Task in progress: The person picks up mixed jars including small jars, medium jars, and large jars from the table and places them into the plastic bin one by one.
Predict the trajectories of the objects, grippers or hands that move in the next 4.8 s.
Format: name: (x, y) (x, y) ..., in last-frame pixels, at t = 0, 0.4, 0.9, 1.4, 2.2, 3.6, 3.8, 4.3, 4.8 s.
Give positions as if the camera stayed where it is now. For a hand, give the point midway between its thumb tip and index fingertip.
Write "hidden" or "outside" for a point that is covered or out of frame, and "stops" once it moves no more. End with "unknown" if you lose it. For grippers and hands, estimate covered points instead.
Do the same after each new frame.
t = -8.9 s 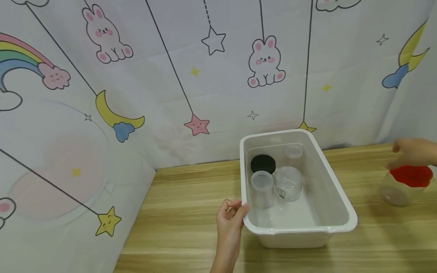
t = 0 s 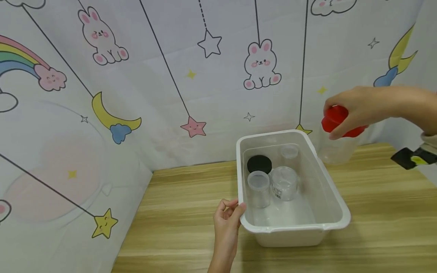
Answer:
clear jar with red lid: (339, 137) (326, 141) (313, 150) (303, 161) (295, 168) (283, 188) (280, 192) (276, 196) (273, 199)
right hand: (324, 128) (311, 133) (298, 143) (288, 154) (281, 162) (268, 183) (264, 187) (261, 189) unknown

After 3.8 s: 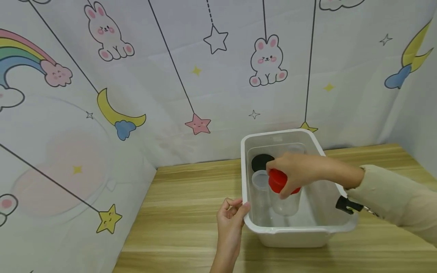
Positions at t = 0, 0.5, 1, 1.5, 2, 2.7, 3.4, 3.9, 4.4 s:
clear jar with red lid: (285, 193) (281, 196) (278, 199) (276, 202) (274, 206) (271, 209) (268, 212) stops

